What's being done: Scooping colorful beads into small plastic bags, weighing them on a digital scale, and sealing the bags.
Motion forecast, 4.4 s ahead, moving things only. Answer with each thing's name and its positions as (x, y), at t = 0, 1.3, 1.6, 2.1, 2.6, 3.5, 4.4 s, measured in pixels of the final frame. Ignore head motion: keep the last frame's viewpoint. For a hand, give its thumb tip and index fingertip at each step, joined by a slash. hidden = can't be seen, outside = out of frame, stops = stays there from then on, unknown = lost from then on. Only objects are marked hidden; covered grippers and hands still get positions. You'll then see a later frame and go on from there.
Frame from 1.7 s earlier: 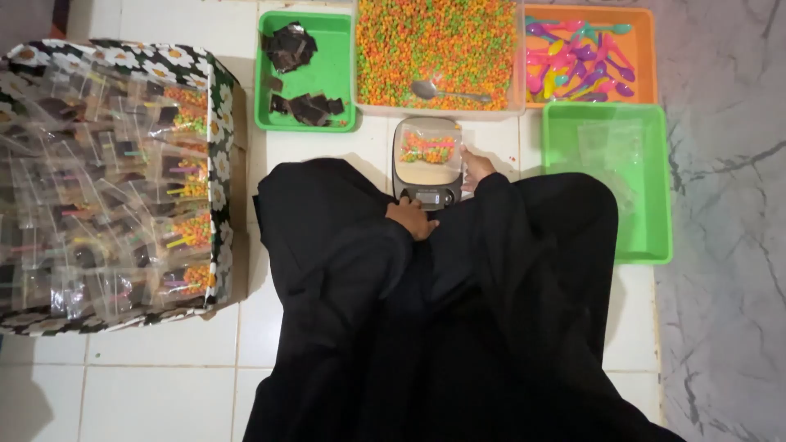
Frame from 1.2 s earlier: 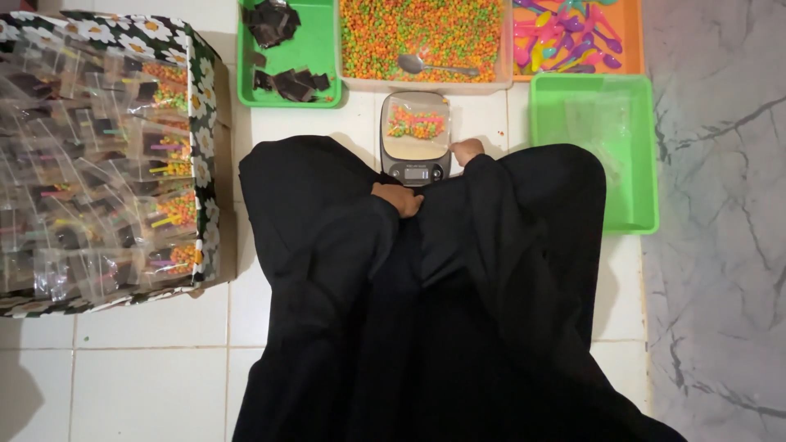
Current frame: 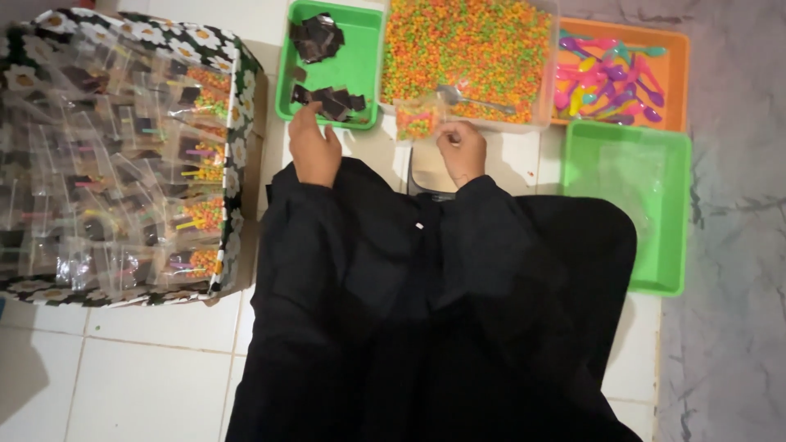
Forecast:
clear bag of beads with pink spoon: (419, 119) (306, 104) (305, 102) (330, 103) (396, 158) (466, 190) (470, 221)
small dark brown sachet: hidden hidden (352, 106) (420, 154) (459, 156) (469, 184) (475, 211)
left hand: (330, 131)/(321, 105) (331, 108)/(265, 86) (333, 105)/(265, 87) (366, 111)/(296, 77) (423, 181)/(398, 128) (486, 224)/(470, 161) (479, 203)/(477, 193)
right hand: (443, 138)/(440, 131) (347, 147)/(348, 131) (351, 128)/(353, 107) (429, 150)/(434, 136) (472, 166)/(470, 152) (485, 193)/(491, 185) (498, 217)/(496, 197)

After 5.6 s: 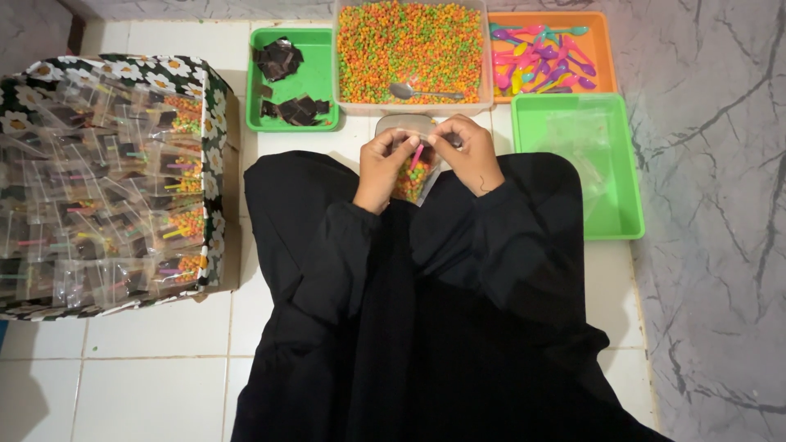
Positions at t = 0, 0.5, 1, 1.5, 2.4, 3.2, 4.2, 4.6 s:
clear bag of beads with pink spoon: (415, 168) (416, 167) (413, 165) (417, 167) (412, 159) (284, 134) (181, 187) (171, 177)
small dark brown sachet: (416, 155) (419, 154) (416, 152) (419, 154) (414, 147) (279, 122) hidden hidden
left hand: (417, 142)/(416, 137) (420, 142)/(419, 136) (415, 138)/(413, 135) (418, 140)/(417, 135) (412, 135)/(411, 129) (267, 117)/(264, 112) (215, 201)/(187, 177) (191, 197)/(174, 180)
right hand: (432, 139)/(432, 138) (431, 140)/(433, 139) (433, 141)/(433, 137) (433, 141)/(433, 140) (426, 136)/(426, 133) (439, 148)/(441, 139) (446, 168)/(451, 160) (441, 170)/(447, 164)

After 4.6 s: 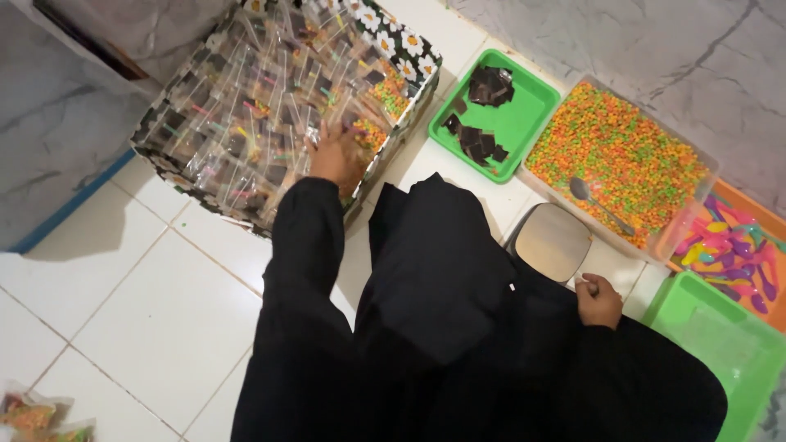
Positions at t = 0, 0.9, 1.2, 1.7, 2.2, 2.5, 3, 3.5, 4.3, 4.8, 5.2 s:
clear plastic zip bag: hidden hidden hidden (674, 385) (704, 412) (775, 393) (622, 248) (602, 256) (603, 261) (589, 266) (589, 268)
left hand: (361, 159)/(358, 135) (492, 191)/(487, 186) (489, 200)/(484, 191) (486, 204)/(481, 189) (486, 206)/(480, 189) (499, 203)/(498, 189) (588, 233)/(593, 203) (575, 227)/(573, 221) (613, 287)/(603, 277) (598, 278)/(580, 275) (594, 284)/(588, 278)
right hand: (577, 282)/(585, 278) (748, 412)/(753, 400) (673, 417)/(685, 418) (645, 390)/(692, 424) outside outside (663, 283)/(666, 278) (660, 291)/(681, 285) (581, 282)/(608, 264) (586, 291)/(599, 269) (595, 293)/(605, 274)

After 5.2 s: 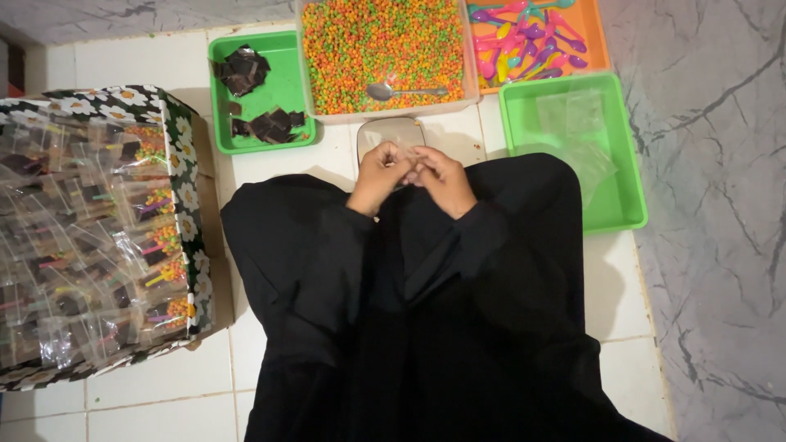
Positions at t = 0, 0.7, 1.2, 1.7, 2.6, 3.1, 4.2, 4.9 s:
clear plastic zip bag: (400, 155) (423, 145) (445, 118) (401, 64) (378, 28) (372, 41) (361, 105) (374, 112)
small yellow plastic spoon: hidden hidden hidden hidden hidden (525, 58) (352, 111) (381, 124)
left hand: (412, 163)/(405, 163) (433, 185)/(422, 112) (452, 159)/(450, 89) (436, 115)/(408, 41) (396, 74)/(363, 17) (390, 74)/(359, 20) (386, 137)/(343, 78) (401, 141)/(367, 84)
right hand: (417, 170)/(411, 149) (437, 156)/(429, 148) (463, 122)/(457, 117) (492, 66)/(489, 65) (498, 58)/(512, 53) (531, 56)/(532, 54) (389, 111)/(385, 94) (373, 132)/(369, 122)

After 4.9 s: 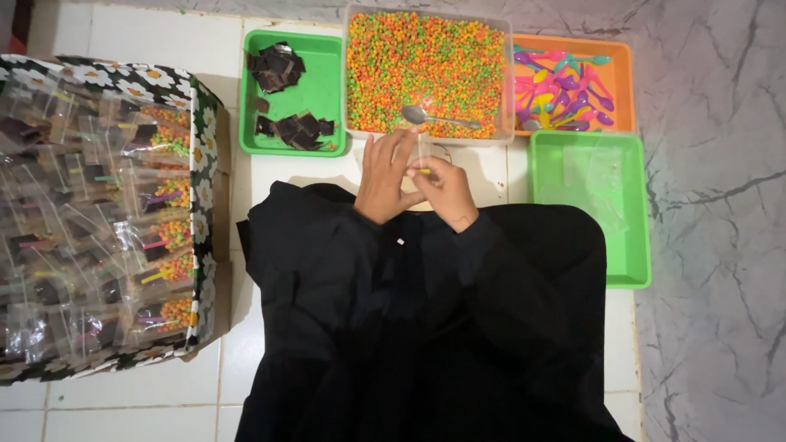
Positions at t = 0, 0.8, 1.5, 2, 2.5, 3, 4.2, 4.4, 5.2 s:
clear plastic zip bag: (414, 157) (417, 156) (412, 154) (378, 130) (344, 103) (345, 102) (358, 101) (374, 94) (372, 78)
small yellow plastic spoon: (420, 171) (411, 167) (408, 162) (376, 144) hidden hidden hidden hidden hidden
metal spoon: (438, 119) (438, 119) (438, 119) (438, 119) (440, 125) (433, 121) (427, 99) (442, 87) (457, 66)
left hand: (435, 191)/(416, 131) (412, 193)/(390, 123) (430, 182)/(411, 132) (396, 153)/(368, 97) (367, 121)/(332, 74) (375, 113)/(334, 72) (389, 117)/(347, 79) (403, 111)/(362, 65) (401, 92)/(359, 47)
right hand: (409, 177)/(407, 166) (439, 163)/(430, 156) (420, 166)/(421, 156) (458, 142)/(451, 149) (472, 132)/(476, 118) (458, 135)/(458, 131) (462, 97)/(458, 99) (485, 88)/(480, 92) (502, 66)/(497, 63)

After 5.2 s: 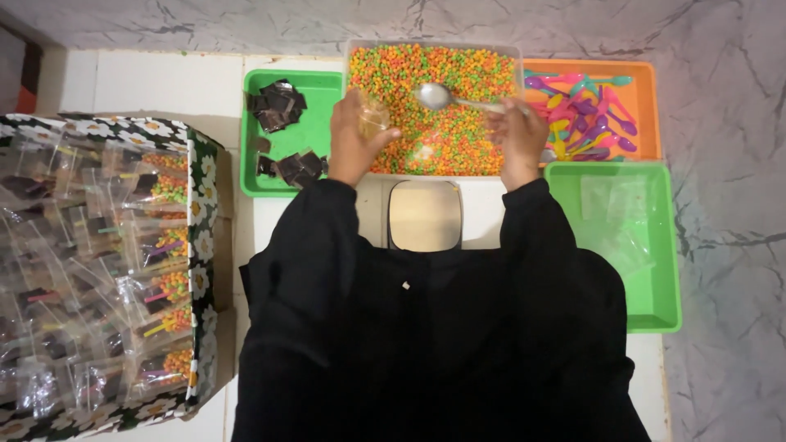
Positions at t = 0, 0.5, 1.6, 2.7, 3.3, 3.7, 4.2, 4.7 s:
clear plastic zip bag: (371, 120) (317, 149) (362, 144) (352, 136) (349, 140) (362, 144) (359, 137) (338, 140)
metal spoon: (463, 102) (449, 144) (439, 136) (441, 127) (415, 154) (435, 128) (418, 119) (427, 158)
left hand: (402, 134)/(357, 89) (341, 138)/(307, 129) (384, 158)/(356, 117) (376, 145)/(336, 111) (373, 151)/(332, 111) (384, 156)/(358, 120) (385, 153)/(339, 112) (357, 137)/(311, 107)
right hand: (511, 104)/(506, 98) (473, 148)/(473, 143) (471, 146)/(469, 136) (472, 136)/(467, 131) (439, 165)/(441, 155) (474, 137)/(469, 131) (458, 127)/(451, 119) (451, 161)/(452, 156)

